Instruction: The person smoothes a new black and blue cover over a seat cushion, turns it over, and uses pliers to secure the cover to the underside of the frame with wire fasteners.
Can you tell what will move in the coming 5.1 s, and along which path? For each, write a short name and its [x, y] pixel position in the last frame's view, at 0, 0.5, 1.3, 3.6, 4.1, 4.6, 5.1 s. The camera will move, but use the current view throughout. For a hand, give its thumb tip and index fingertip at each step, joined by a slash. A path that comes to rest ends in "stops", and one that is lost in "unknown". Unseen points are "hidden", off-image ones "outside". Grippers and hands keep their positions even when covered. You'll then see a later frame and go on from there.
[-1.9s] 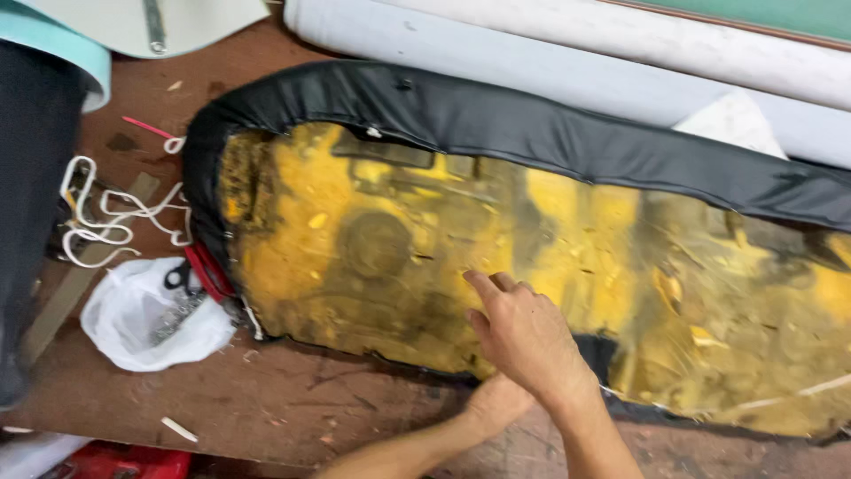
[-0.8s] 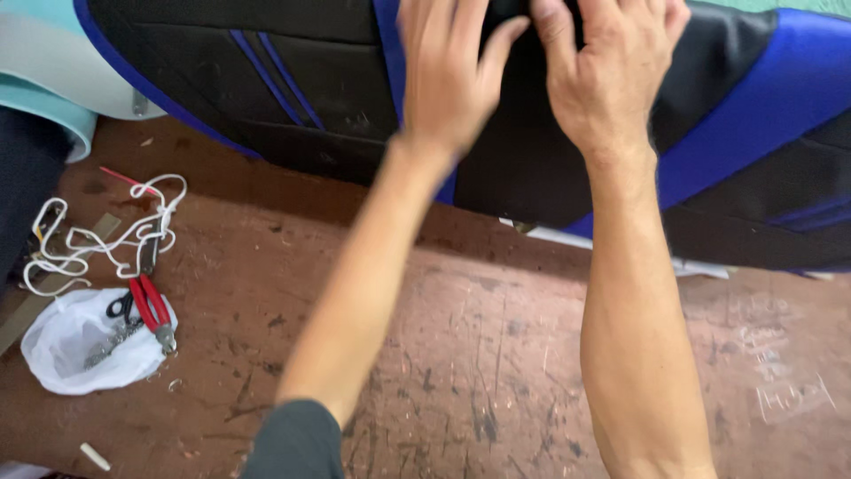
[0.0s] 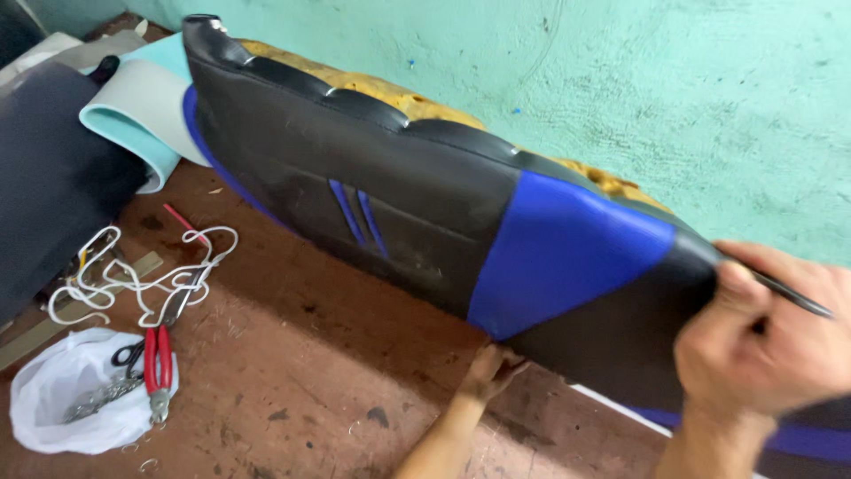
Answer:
seat cushion with black and blue cover: [612, 313] [664, 388] outside outside outside outside outside
left hand: [512, 352]/[511, 332] [471, 411]/[479, 391] outside [292, 297]/[257, 268] [510, 422]/[504, 374] [343, 339]/[311, 308] [397, 386]/[376, 341]

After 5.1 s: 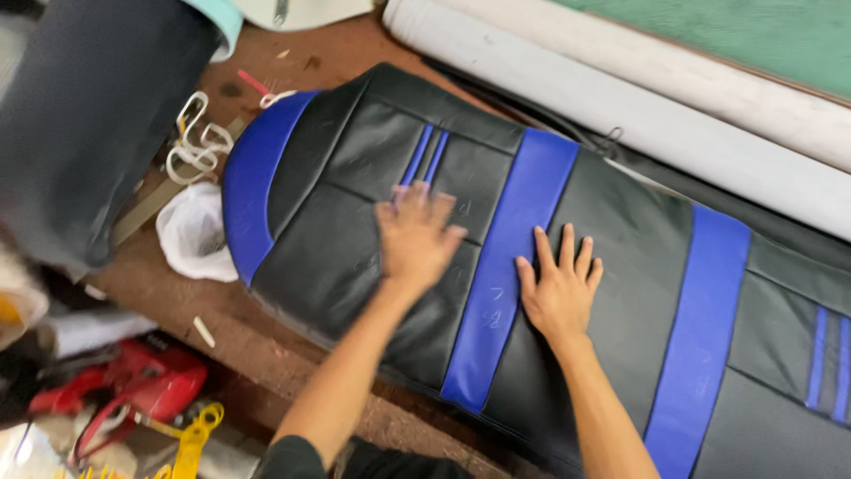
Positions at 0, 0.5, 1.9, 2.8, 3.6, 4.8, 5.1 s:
seat cushion with black and blue cover: [592, 319] [586, 326] [595, 340] [588, 339] [604, 343] [598, 332] [605, 330]
left hand: [458, 230]/[438, 193] [377, 192]/[359, 158] [537, 298]/[532, 258] [536, 289]/[520, 257] [639, 341]/[643, 308] stops
right hand: [518, 262]/[545, 230] [622, 299]/[658, 280] [663, 343]/[711, 330] [664, 340]/[712, 330] [658, 340]/[688, 315] [757, 364]/[803, 353] outside

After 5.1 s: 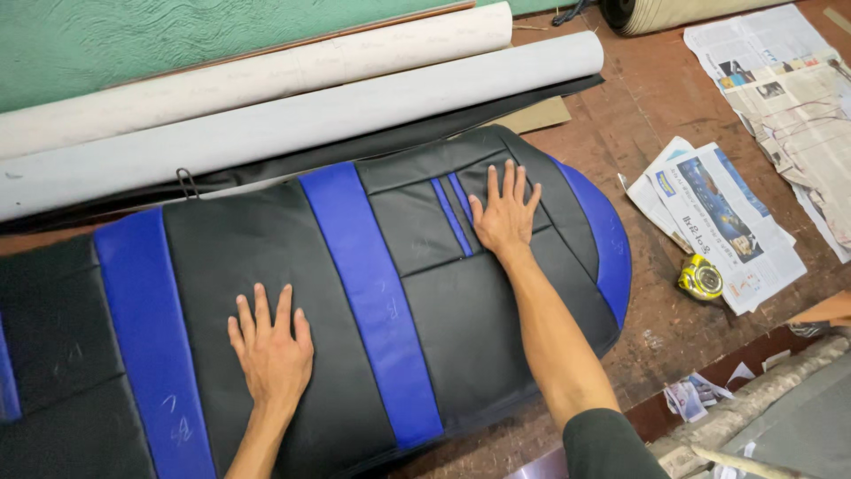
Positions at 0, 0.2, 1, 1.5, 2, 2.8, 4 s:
seat cushion with black and blue cover: [273, 326] [268, 327] [249, 319] [254, 323] [246, 333] [235, 351] [260, 319]
left hand: [301, 314]/[286, 285] [301, 315]/[286, 287] [291, 321]/[277, 292] [288, 323]/[276, 295] [435, 236]/[416, 201] [422, 209]/[403, 181] [164, 166]/[137, 172]
right hand: [473, 197]/[495, 167] [482, 167]/[515, 137] [480, 138]/[510, 127] [478, 136]/[489, 132] [476, 143]/[492, 136] [492, 144]/[504, 153] [287, 163]/[314, 163]

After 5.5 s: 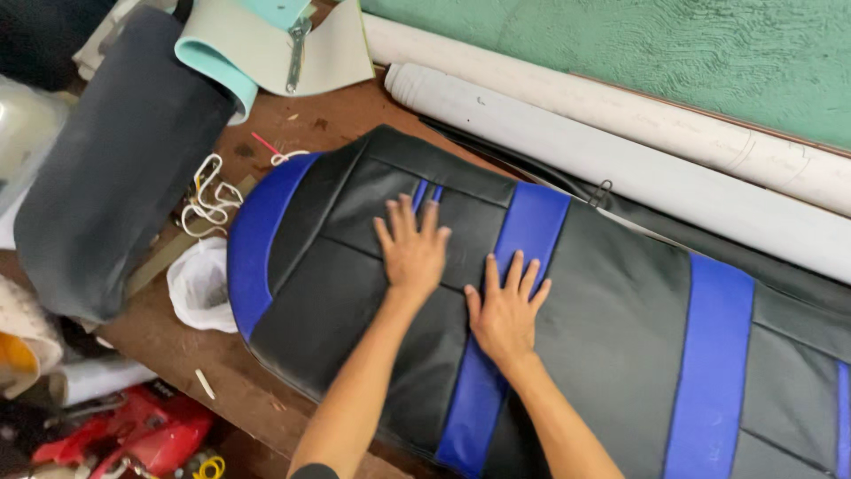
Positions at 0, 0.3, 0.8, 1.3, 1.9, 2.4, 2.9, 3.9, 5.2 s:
seat cushion with black and blue cover: [605, 359] [596, 359] [589, 380] [592, 374] [625, 392] [620, 381] [634, 385] [629, 382] [614, 394]
left hand: [446, 232]/[429, 202] [401, 176]/[386, 145] [416, 170]/[388, 141] [422, 174]/[393, 147] [427, 176]/[398, 155] [425, 179]/[398, 158] unknown
right hand: [471, 289]/[498, 256] [468, 295]/[493, 264] [472, 298]/[494, 270] [483, 300]/[505, 274] [497, 307]/[517, 280] [497, 308]/[518, 281] [501, 307]/[524, 282] [501, 309]/[524, 284] [491, 309]/[513, 283]

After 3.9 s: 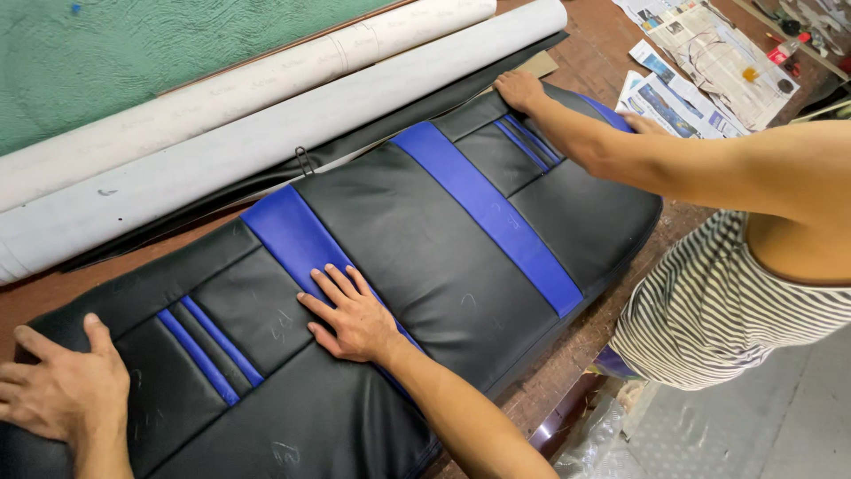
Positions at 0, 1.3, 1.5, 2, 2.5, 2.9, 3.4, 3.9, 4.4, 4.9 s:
left hand: [91, 340]/[21, 348] [116, 333]/[59, 339] [222, 333]/[174, 321] [307, 339]/[288, 311] [306, 335]/[288, 308] [303, 335]/[285, 309] [308, 333]/[289, 308] [303, 334]/[285, 308] [305, 333]/[289, 308] [312, 334]/[294, 307]
right hand: [311, 328]/[302, 295] [305, 338]/[294, 304] [304, 342]/[291, 308] [306, 334]/[295, 302] [305, 331]/[296, 299] unknown

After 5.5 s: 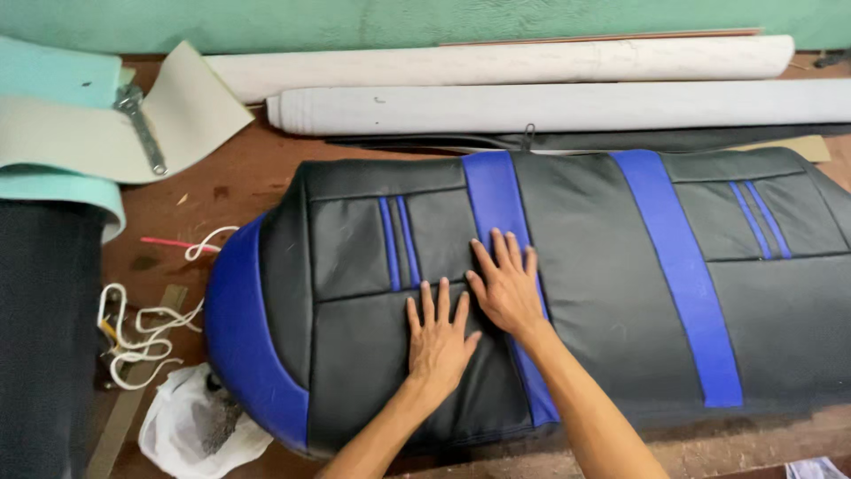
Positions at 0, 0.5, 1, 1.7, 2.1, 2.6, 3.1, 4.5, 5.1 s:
seat cushion with black and blue cover: [605, 286] [617, 287] [613, 278] [611, 298] [623, 297] [627, 292] [626, 290] [619, 290] [601, 284]
left hand: [477, 330]/[461, 287] [470, 343]/[453, 304] [474, 339]/[463, 304] [469, 348]/[459, 313] [467, 351]/[459, 317] [601, 342]/[602, 304] [603, 337]/[600, 308] [592, 334]/[589, 306] [561, 226]/[550, 210]
right hand: [472, 276]/[479, 240] [474, 320]/[490, 281] [481, 322]/[492, 287] [489, 359]/[493, 330] [505, 373]/[507, 341] [612, 321]/[620, 288] [612, 323]/[617, 292] [606, 323]/[610, 292] [646, 196]/[654, 180]

